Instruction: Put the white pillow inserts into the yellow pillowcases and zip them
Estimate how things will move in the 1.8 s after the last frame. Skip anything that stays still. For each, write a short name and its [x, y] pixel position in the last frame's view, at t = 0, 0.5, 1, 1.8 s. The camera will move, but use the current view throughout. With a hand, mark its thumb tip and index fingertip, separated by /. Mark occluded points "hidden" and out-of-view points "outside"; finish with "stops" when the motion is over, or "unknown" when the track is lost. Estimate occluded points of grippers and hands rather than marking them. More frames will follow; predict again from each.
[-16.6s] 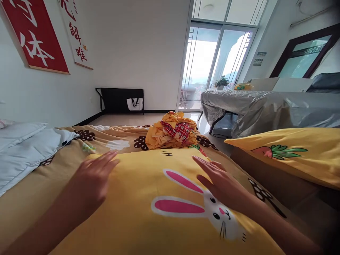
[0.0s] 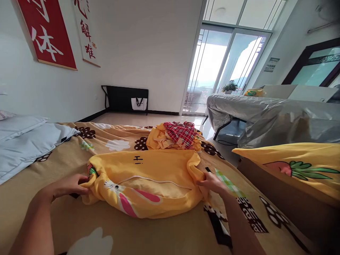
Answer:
empty yellow rabbit-print pillowcase: [146, 183] [139, 180] [142, 173] [141, 172]
right hand: [196, 182]/[198, 179] [209, 161]/[209, 160] [197, 169]/[195, 169] [193, 174]/[194, 171]

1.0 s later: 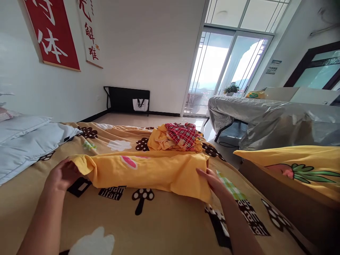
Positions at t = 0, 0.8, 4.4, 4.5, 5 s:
empty yellow rabbit-print pillowcase: [143, 173] [143, 173] [143, 229] stops
left hand: [75, 161]/[78, 160] [105, 170]/[100, 175] outside unknown
right hand: [199, 171]/[196, 170] [195, 176]/[195, 173] outside/[167, 246] outside/[230, 250] outside/[158, 229]

